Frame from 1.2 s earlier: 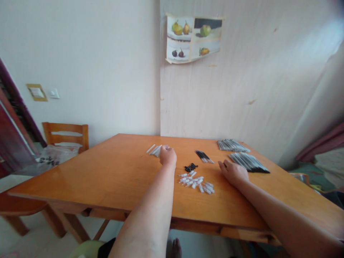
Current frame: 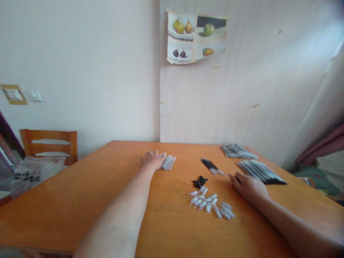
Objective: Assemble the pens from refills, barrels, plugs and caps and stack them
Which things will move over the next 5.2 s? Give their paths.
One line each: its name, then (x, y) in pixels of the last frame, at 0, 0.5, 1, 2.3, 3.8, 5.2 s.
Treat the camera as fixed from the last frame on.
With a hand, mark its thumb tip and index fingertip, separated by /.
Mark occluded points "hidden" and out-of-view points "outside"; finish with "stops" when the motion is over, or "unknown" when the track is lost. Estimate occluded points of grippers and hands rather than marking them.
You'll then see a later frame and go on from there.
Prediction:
bunch of translucent white pen barrels: (164, 161) (165, 161) (167, 161) hidden (172, 171) (186, 171)
left hand: (165, 153)/(158, 152) (170, 156)/(161, 153) (175, 159)/(165, 154) unknown
right hand: (230, 177)/(238, 185) (231, 177)/(238, 184) (231, 177)/(238, 184) (230, 176)/(235, 183) (219, 164)/(218, 168) (223, 170)/(223, 172)

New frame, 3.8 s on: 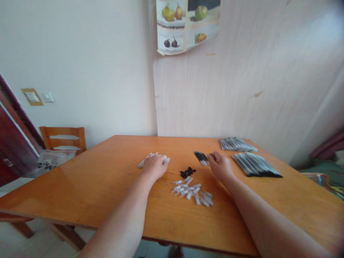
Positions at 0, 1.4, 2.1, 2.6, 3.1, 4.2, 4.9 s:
translucent white pen barrel: hidden (169, 149) (169, 149) (168, 153) (170, 154) (177, 167) (178, 164)
black ink refill: hidden (206, 158) (208, 157) (193, 150) (198, 153) (189, 161) (178, 163)
left hand: (165, 163)/(164, 166) (169, 154)/(171, 153) (171, 153)/(172, 150) (172, 154)/(173, 151) (174, 156)/(179, 152) (182, 168)/(189, 166) (181, 166)/(187, 162)
right hand: (209, 156)/(209, 160) (215, 163)/(216, 165) (214, 162)/(216, 165) (205, 158)/(208, 161) (215, 153)/(215, 151) (205, 155)/(207, 158) (200, 166)/(197, 165)

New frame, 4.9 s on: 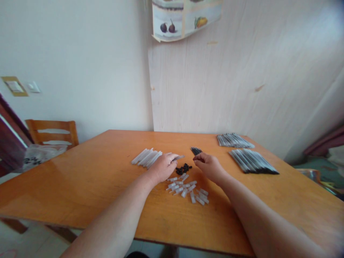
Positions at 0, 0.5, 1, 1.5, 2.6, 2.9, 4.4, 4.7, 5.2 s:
small black end plug: (191, 168) (191, 167) (192, 161) (190, 159) (188, 161) (187, 161) (189, 163) stops
left hand: (176, 163)/(183, 159) (177, 163)/(182, 160) (178, 164)/(183, 162) (178, 164)/(184, 164) (178, 166)/(184, 165) (177, 166)/(184, 167) (184, 166)/(185, 168) stops
right hand: (196, 162)/(194, 162) (193, 167)/(190, 167) (194, 162)/(194, 162) (191, 161)/(191, 159) (190, 162)/(190, 161) (190, 162)/(189, 162) (190, 160)/(193, 168) (193, 156)/(193, 166) (192, 160)/(193, 165)

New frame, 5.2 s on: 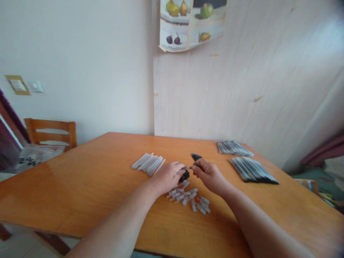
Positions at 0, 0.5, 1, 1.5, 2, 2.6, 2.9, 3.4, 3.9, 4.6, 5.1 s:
translucent white pen barrel: (179, 170) (180, 169) (180, 170) (180, 170) (182, 170) (187, 167) (188, 167) (190, 160) (189, 161) (192, 166) (186, 156)
black ink refill: hidden hidden hidden hidden hidden (187, 167) (188, 167) (190, 160) (189, 161) (192, 166) (186, 156)
small black end plug: (191, 168) (192, 167) (192, 167) (192, 167) (195, 165) hidden hidden hidden hidden hidden (191, 146)
left hand: (186, 171)/(187, 174) (186, 171)/(187, 173) (187, 171)/(188, 174) (187, 172)/(187, 174) (186, 170)/(184, 176) (185, 168)/(182, 177) (185, 170)/(184, 172) (176, 156)/(180, 162) (181, 161)/(179, 163) (186, 172)/(188, 171) (184, 166)/(183, 167)
right hand: (193, 167)/(194, 172) (195, 165)/(195, 172) (194, 164)/(196, 174) (192, 165)/(195, 174) (195, 163)/(198, 171) (199, 159)/(201, 168) (198, 160)/(200, 168) (205, 155)/(206, 165) (205, 155)/(206, 165) (204, 156)/(205, 165) (199, 173)/(200, 175)

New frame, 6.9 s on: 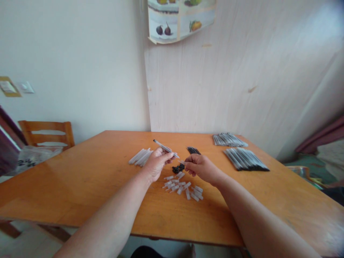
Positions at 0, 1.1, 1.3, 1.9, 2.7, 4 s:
translucent white pen barrel: (165, 148) (167, 151) (167, 151) (168, 150) (168, 149) (175, 153)
black ink refill: (165, 148) (167, 151) (167, 151) (168, 150) (168, 149) (175, 153)
small black end plug: (155, 140) (157, 144) (156, 144) (157, 143) (157, 142) (184, 147)
translucent pen cap: (184, 163) (181, 158) (181, 158) (180, 157) (179, 156) hidden
left hand: (174, 154)/(170, 152) (175, 153)/(175, 155) (175, 153)/(175, 155) (176, 152)/(175, 154) (176, 151)/(175, 153) (178, 156)/(181, 151)
right hand: (185, 164)/(186, 167) (184, 160)/(185, 163) (184, 160)/(185, 163) (184, 159)/(185, 162) (183, 158)/(183, 161) (193, 150)/(189, 153)

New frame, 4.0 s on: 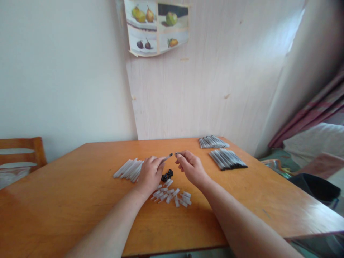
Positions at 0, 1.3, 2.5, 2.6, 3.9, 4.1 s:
translucent white pen barrel: (162, 161) (220, 141) (233, 156) stops
black ink refill: (162, 161) (220, 141) hidden hidden hidden hidden
left hand: (166, 165)/(168, 159) (160, 163)/(159, 153) (160, 164)/(160, 155) (160, 164)/(160, 156) (157, 162)/(156, 155) (156, 161)/(154, 154)
right hand: (179, 157)/(176, 160) (223, 146)/(224, 151) (235, 160)/(236, 163) (235, 160)/(236, 163) (236, 164)/(237, 164) (239, 162)/(239, 162)

